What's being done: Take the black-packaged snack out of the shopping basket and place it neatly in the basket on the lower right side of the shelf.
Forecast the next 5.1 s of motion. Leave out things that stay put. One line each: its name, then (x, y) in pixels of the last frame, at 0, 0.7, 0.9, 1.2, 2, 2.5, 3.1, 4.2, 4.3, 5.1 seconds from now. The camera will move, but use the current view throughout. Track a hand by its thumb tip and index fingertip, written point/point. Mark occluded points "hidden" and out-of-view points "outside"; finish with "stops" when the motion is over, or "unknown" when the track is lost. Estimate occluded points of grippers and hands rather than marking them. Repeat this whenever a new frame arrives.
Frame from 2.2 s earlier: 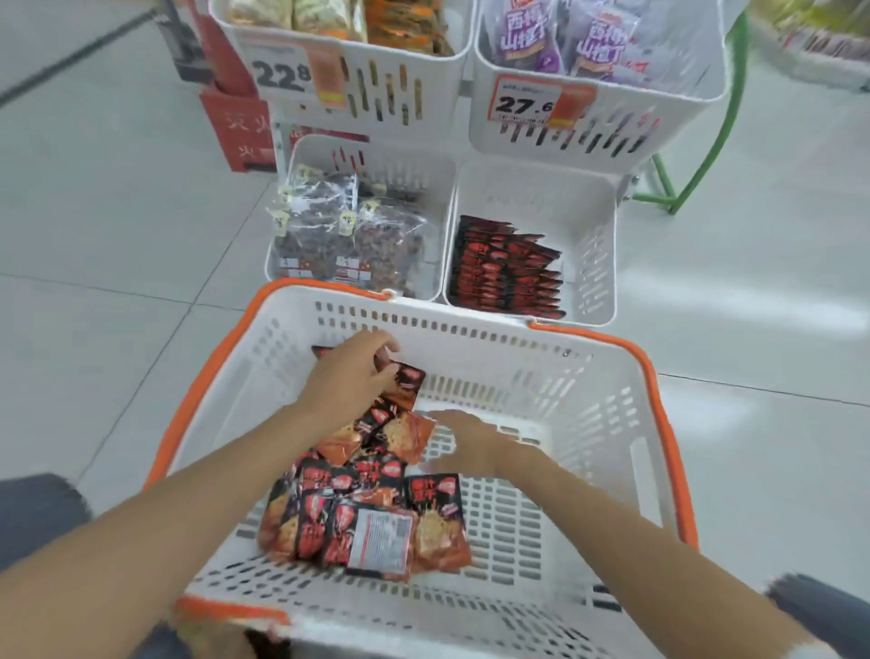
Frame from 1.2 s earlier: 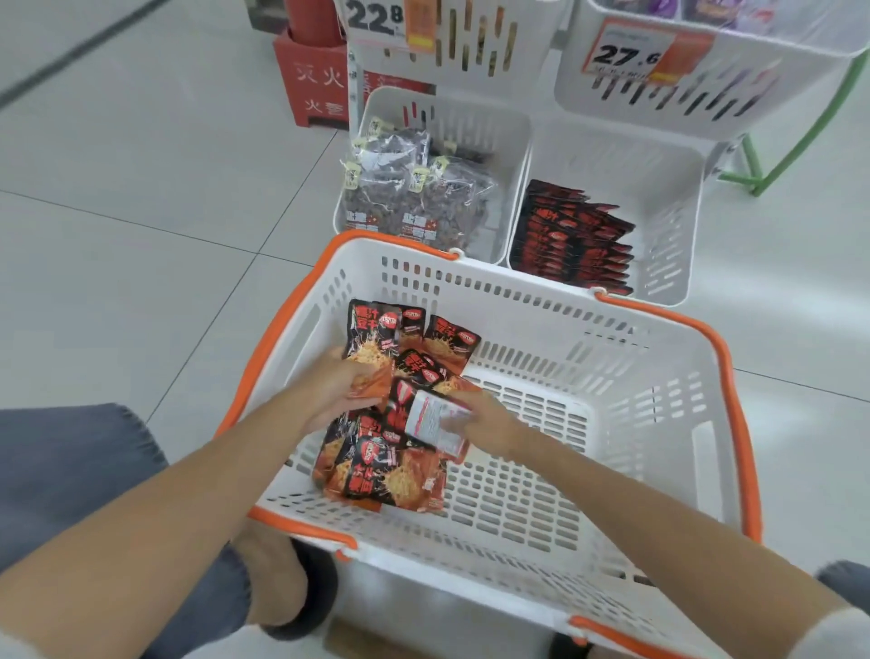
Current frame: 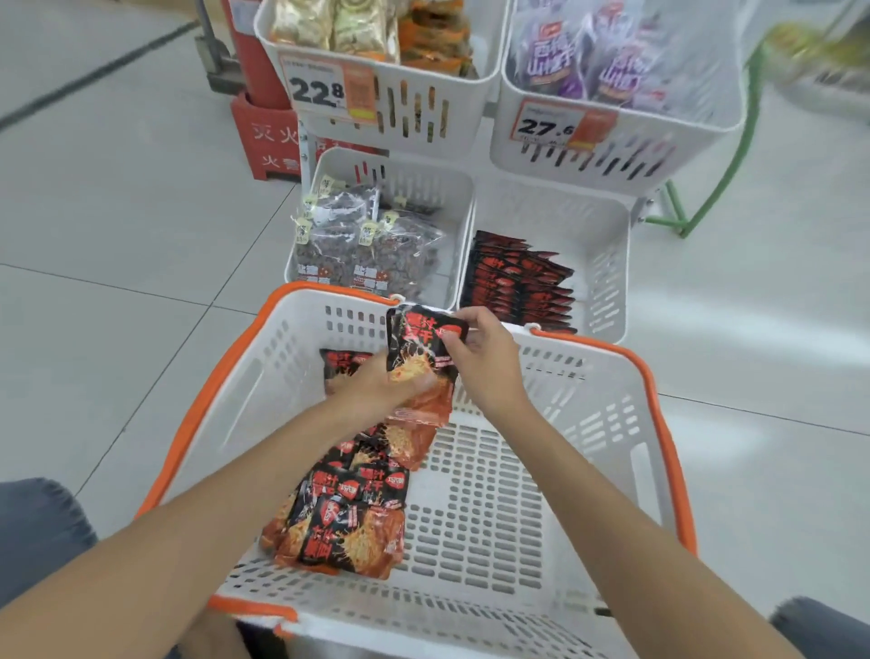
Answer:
black and orange snack packets: (423, 359) (554, 211) (509, 226) (501, 233) (494, 222) hidden hidden hidden hidden hidden
black and orange snack packets: hidden hidden hidden hidden (395, 422) (386, 440) (344, 417) (444, 379) (428, 389) (467, 347)
left hand: (440, 365)/(418, 356) (496, 233)/(478, 191) (498, 231)/(489, 189) (481, 225)/(486, 199) (390, 324)/(394, 313) (323, 409)/(318, 397) (340, 396)/(346, 394) (419, 351)/(413, 350) (422, 382)/(417, 368) (455, 303)/(441, 312)
right hand: (443, 333)/(449, 318) (546, 224)/(553, 200) (508, 241)/(506, 223) (506, 233)/(503, 226) (428, 356)/(422, 343) (398, 469)/(412, 444) (356, 509)/(374, 452) (456, 357)/(451, 345) (449, 362)/(442, 356) (485, 327)/(486, 318)

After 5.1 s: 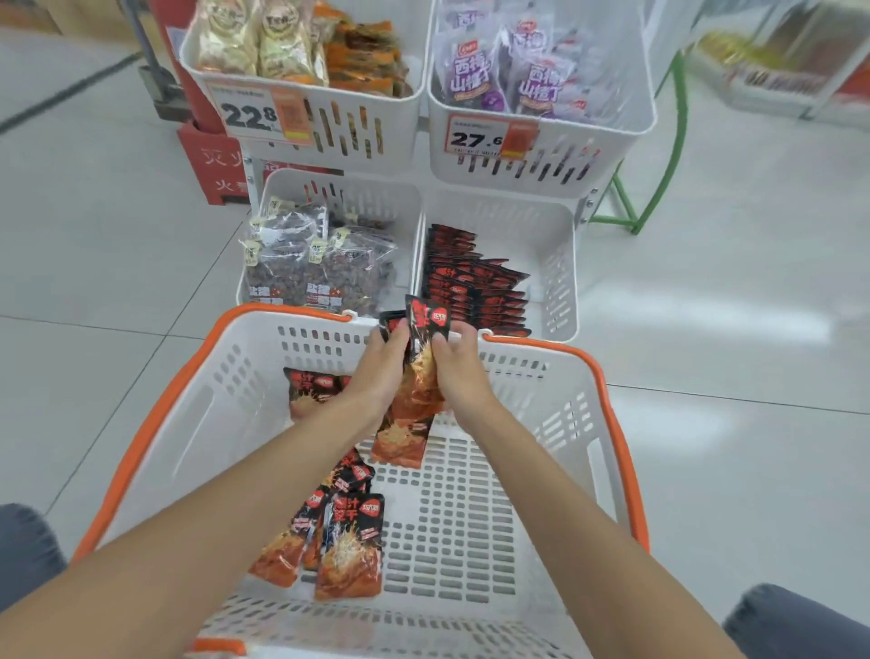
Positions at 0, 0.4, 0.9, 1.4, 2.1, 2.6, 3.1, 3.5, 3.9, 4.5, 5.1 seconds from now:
black and orange snack packets: (421, 356) (518, 272) (490, 256) (484, 259) (473, 251) (467, 249) hidden hidden hidden hidden hidden
black and orange snack packets: (402, 438) (402, 438) (402, 438) (402, 438) (402, 438) (389, 424) (329, 410) (263, 421) (268, 404) (357, 332) (499, 212)
left hand: (402, 313)/(393, 323) (513, 248)/(505, 234) (487, 257)/(469, 217) (480, 261)/(473, 236) (451, 254)/(447, 236) (299, 409)/(295, 402) (348, 414)/(339, 403) (296, 425)/(292, 425) (296, 400)/(294, 388) (387, 328)/(347, 310) (489, 260)/(487, 230)
right hand: (435, 335)/(438, 326) (512, 286)/(505, 273) (497, 264)/(494, 246) (493, 257)/(493, 249) (471, 263)/(487, 234) (405, 428)/(450, 430) (390, 412)/(393, 410) (346, 534)/(361, 482) (377, 468)/(381, 469) (371, 347)/(375, 333) (495, 254)/(502, 221)

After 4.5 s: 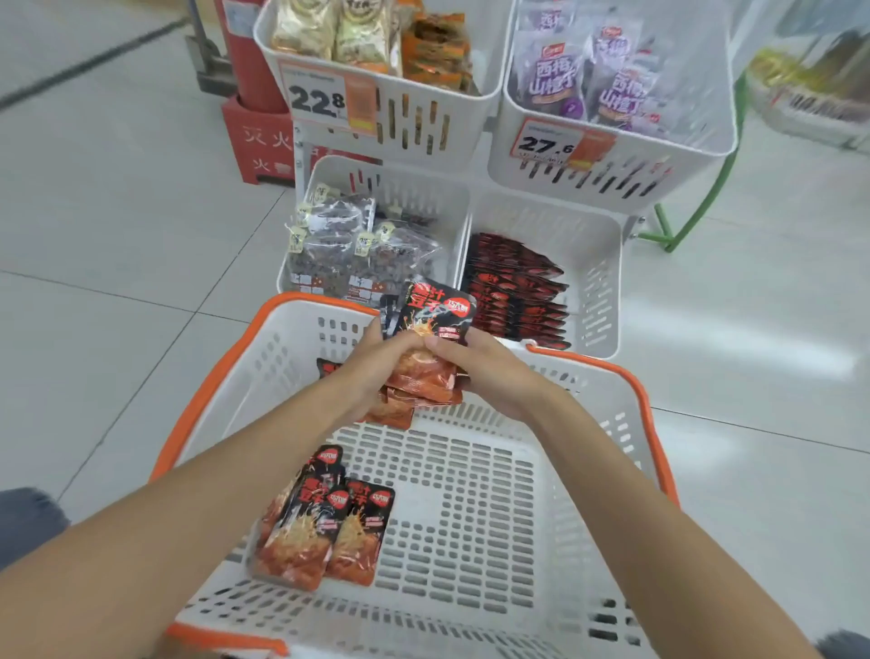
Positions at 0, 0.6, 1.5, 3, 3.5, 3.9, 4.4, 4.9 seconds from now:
black and orange snack packets: (430, 340) (552, 241) (521, 238) (523, 234) (515, 237) hidden hidden hidden
black and orange snack packets: (304, 534) (304, 534) (304, 534) (304, 534) (304, 534) (304, 534) (322, 418) (316, 383)
left hand: (439, 332)/(392, 307) (540, 269)/(539, 238) (494, 226)/(509, 213) (498, 235)/(501, 212) (373, 348)/(373, 337) (318, 405)/(325, 389) (333, 412)/(329, 390) (323, 377)/(324, 355)
right hand: (421, 350)/(422, 335) (547, 264)/(557, 230) (524, 248)/(534, 224) (534, 244)/(548, 222) (400, 377)/(402, 367) (312, 516)/(343, 477) (347, 424)/(343, 387) (300, 513)/(323, 482)

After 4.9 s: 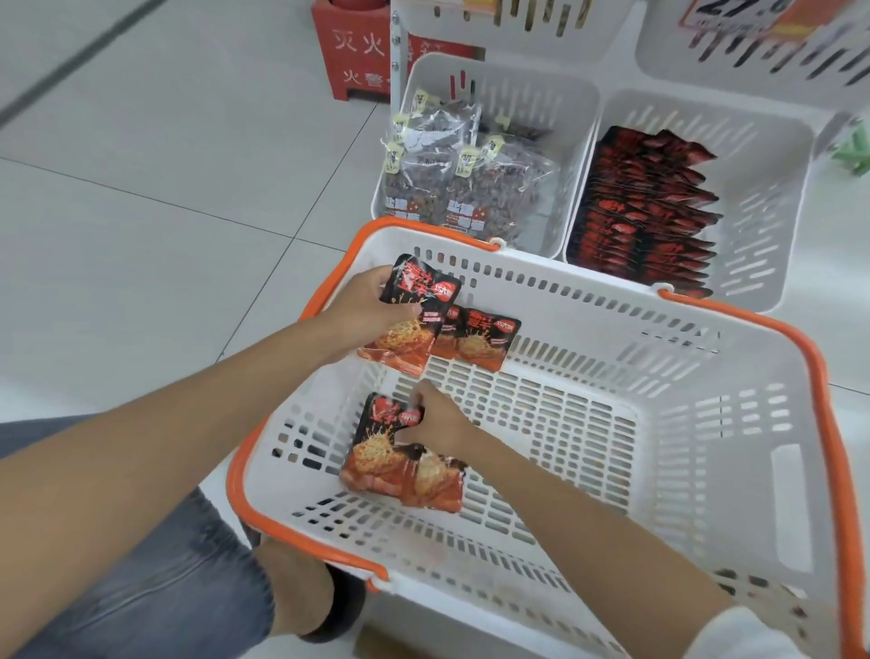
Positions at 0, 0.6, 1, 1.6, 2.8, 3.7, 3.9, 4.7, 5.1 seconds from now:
black and orange snack packets: (411, 315) (573, 318) (706, 234) (814, 215) (733, 279) (717, 289) (718, 290) (727, 288) (727, 288)
black and orange snack packet: (436, 478) (436, 478) (436, 478) (436, 478) (436, 478) (436, 478) (436, 478) (451, 476) (407, 369)
left hand: (419, 310)/(420, 287) (542, 254)/(552, 266) (717, 268)/(677, 201) (797, 267)/(799, 187) (680, 273)/(687, 232) (688, 286)/(701, 231) (683, 286)/(701, 233) (422, 397)/(419, 366) (413, 382)/(408, 378)
right hand: (392, 438)/(413, 412) (618, 315)/(616, 292) (717, 231)/(711, 203) (814, 234)/(818, 207) (735, 293)/(717, 272) (703, 286)/(697, 274) (694, 288)/(696, 277) (472, 479)/(476, 435) (467, 346)/(473, 307)

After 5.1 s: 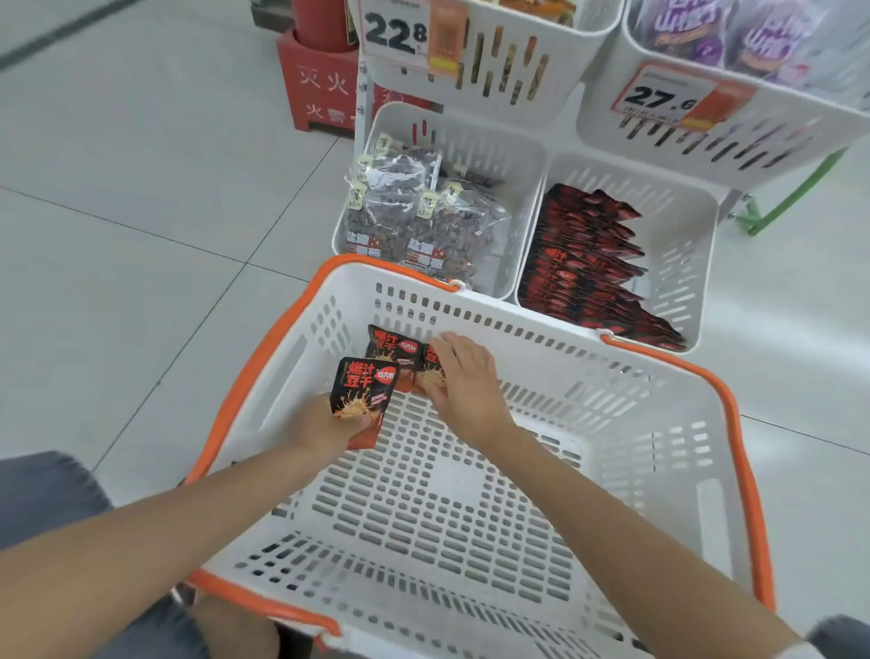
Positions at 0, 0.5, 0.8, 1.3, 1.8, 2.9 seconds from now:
black and orange snack packet: (362, 399) (349, 394) (378, 401) (456, 378) (534, 402) (711, 268)
black and orange snack packets: (412, 361) (416, 375) (454, 401) (505, 402) (520, 402) (684, 274)
left hand: (369, 415)/(364, 412) (353, 400)/(359, 405) (361, 369)/(374, 374) (460, 388)/(455, 365) (542, 398)/(519, 344) (646, 305)/(664, 240)
right hand: (425, 380)/(432, 342) (427, 364)/(438, 373) (469, 374)/(473, 386) (521, 359)/(520, 371) (538, 345)/(538, 323) (701, 274)/(718, 274)

